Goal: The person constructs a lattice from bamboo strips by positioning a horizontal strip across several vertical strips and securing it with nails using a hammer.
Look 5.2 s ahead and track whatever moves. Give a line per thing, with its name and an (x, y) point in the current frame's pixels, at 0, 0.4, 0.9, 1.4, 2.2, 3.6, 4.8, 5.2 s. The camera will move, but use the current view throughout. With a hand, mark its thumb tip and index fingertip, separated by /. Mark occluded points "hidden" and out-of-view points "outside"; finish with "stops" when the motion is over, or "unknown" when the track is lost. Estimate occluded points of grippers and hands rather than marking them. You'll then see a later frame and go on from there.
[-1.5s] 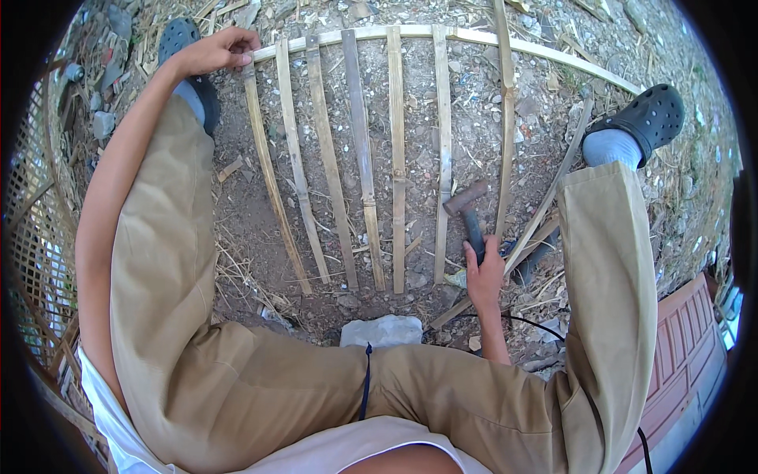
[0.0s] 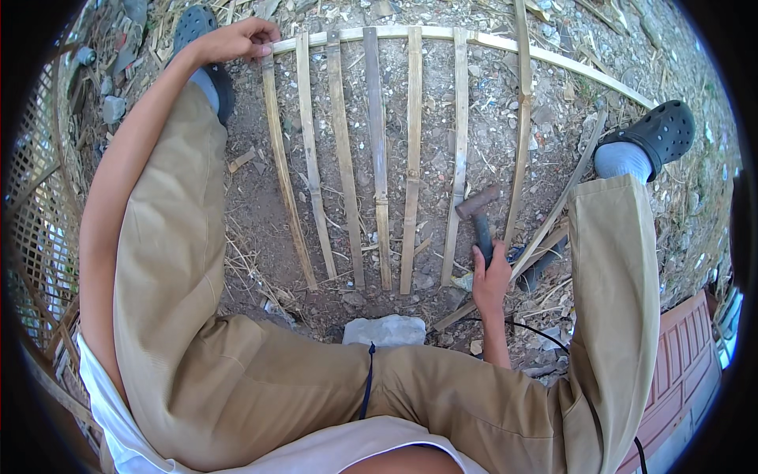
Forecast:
hammer with dark handle: (481, 228) (487, 239) (548, 217) (535, 213) stops
tan bamboo strip: hidden hidden hidden hidden hidden outside outside (494, 14)
left hand: (268, 50)/(274, 49) (268, 51)/(273, 49) (265, 55)/(271, 50) (264, 54)/(269, 51) (274, 54)/(277, 51) outside outside (367, 13)/outside
right hand: (477, 248)/(487, 246) (478, 254)/(485, 259) (529, 239)/(539, 233) (543, 229)/(552, 225) (539, 237)/(535, 228) (535, 237)/(541, 223) (503, 206)/(498, 199) (508, 124)/(505, 107)

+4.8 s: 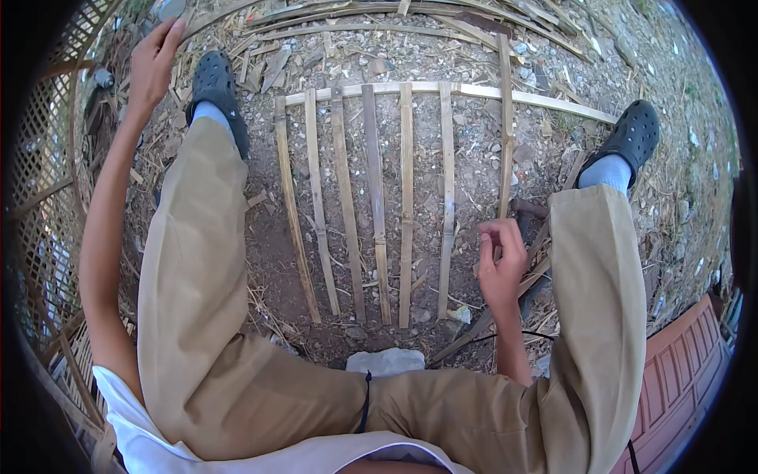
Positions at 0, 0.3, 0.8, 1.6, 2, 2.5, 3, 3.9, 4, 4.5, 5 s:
tan bamboo strip: (237, 7) (469, 65) (447, 83) (403, 84) (409, 82) (413, 82) (422, 84) (426, 82) (429, 82) (432, 82) (435, 84)
long bamboo strip: (507, 142) (507, 142) (507, 142) (507, 142) (507, 142) (507, 142) (507, 142) (507, 142) (507, 142) (506, 148) (499, 216)
left hand: (177, 24)/(176, 23) (361, 71)/(359, 57) (354, 96)/(374, 78) (283, 94)/(291, 93) (280, 101)/(287, 97) (283, 100)/(291, 96) (286, 101)/(290, 95) (434, 77)/(430, 69) (434, 82)/(431, 72) (428, 85)/(422, 73) (426, 80)/(420, 74)
right hand: (489, 240)/(484, 233) (486, 165)/(482, 150) (441, 89)/(434, 74) (427, 90)/(419, 79) (449, 89)/(446, 76) (461, 97)/(444, 79) (458, 115)/(446, 82) (458, 122)/(452, 86) (460, 123)/(455, 89) (494, 124)/(509, 110) (495, 188)/(501, 185)

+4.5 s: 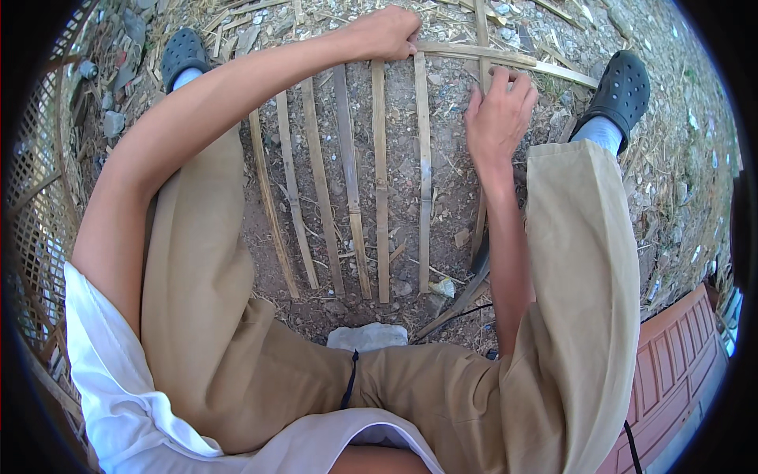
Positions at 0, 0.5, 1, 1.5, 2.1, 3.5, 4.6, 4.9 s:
hammer with dark handle: (482, 251) (482, 251) (482, 251) (482, 251) (482, 251) (482, 251) (482, 251) (502, 227)
tan bamboo strip: (415, 46) (416, 47) (411, 48) (409, 49) (410, 50) (411, 49) (395, 33) (396, 31)
long bamboo strip: (487, 107) (481, 180) (484, 215) (519, 68) (583, 35) stops
left hand: (409, 49)/(404, 38) (407, 43)/(401, 38) (412, 46)/(407, 41) (410, 48)/(404, 43) (410, 48)/(405, 44) (404, 58)/(402, 47) (394, 36)/(391, 28) (396, 40)/(395, 30)
right hand: (478, 87)/(494, 73) (479, 154)/(486, 151) (482, 221)/(482, 217) (617, 83)/(613, 78) (547, 65)/(552, 51) (473, 64)/(464, 45) (466, 237)/(475, 213) (471, 237)/(479, 211)

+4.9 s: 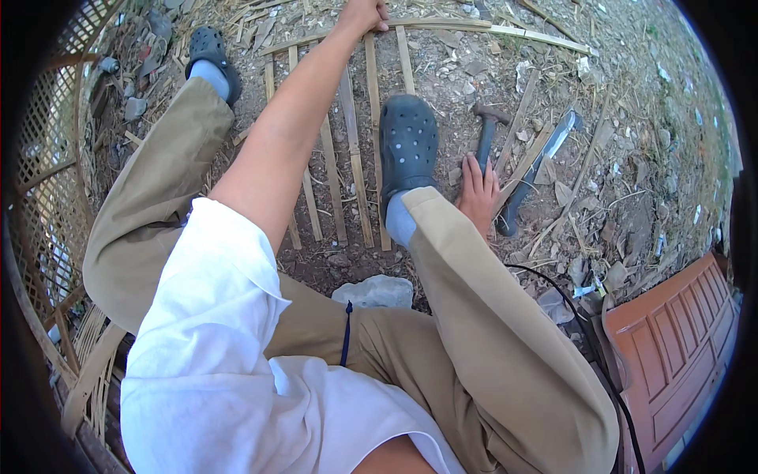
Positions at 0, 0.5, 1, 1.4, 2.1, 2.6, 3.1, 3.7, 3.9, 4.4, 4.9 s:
hammer with dark handle: (484, 147) (487, 123) (441, 52) (425, 40) (423, 37) (441, 39) (435, 49) stops
right hand: (466, 187)/(469, 160) (474, 158)/(494, 137) (425, 107)/(437, 77) (433, 104)/(440, 77) (416, 98)/(431, 77) (447, 114)/(461, 96) (430, 75)/(432, 64) (428, 65)/(427, 59) (426, 65)/(426, 56) (424, 65)/(427, 61) (431, 69)/(437, 65)

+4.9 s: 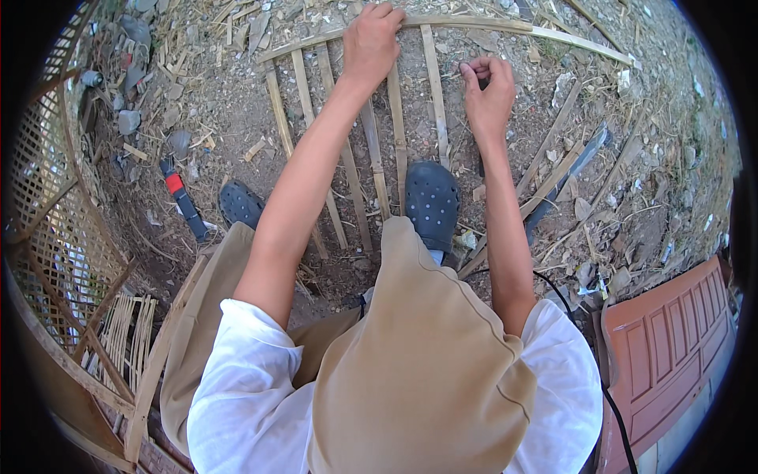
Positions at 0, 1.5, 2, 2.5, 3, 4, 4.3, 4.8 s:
hammer with dark handle: (483, 107) (337, 20) (344, 15) (298, 59) (307, 51) (319, 46) stops
tan bamboo strip: (398, 20) (398, 24) (375, 28) (375, 38) (388, 26) (363, 28) (365, 32) (372, 30)
left hand: (395, 24)/(405, 18) (343, 19)/(331, 5) (273, 60)/(267, 52) (276, 57)/(273, 51) (280, 61)/(276, 57) (284, 63)/(278, 57) stops
right hand: (458, 72)/(466, 67) (320, 22)/(322, 14) (328, 19)/(330, 15) (285, 63)/(285, 56) (295, 54)/(295, 47) (308, 50)/(308, 43) stops

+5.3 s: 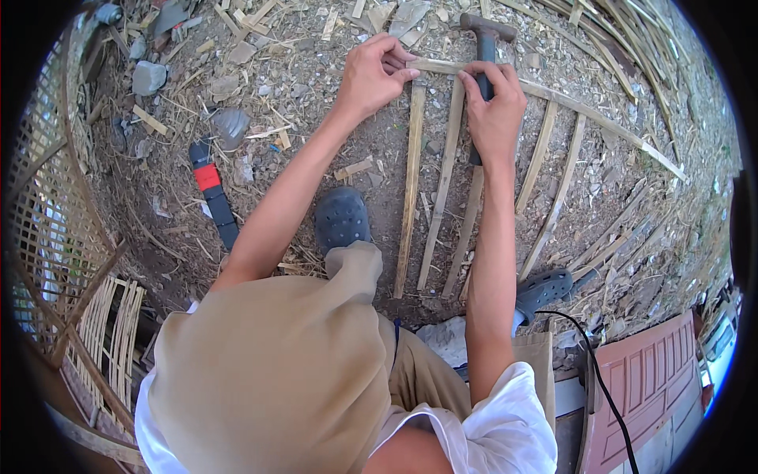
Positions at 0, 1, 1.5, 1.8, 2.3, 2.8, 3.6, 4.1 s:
left hand: (412, 70)/(404, 64) (405, 66)/(405, 60) (400, 62)/(408, 56) (395, 59)/(407, 54) (392, 55)/(407, 48) (399, 63)/(407, 58) (396, 70)/(413, 63) (413, 88)/(420, 69)

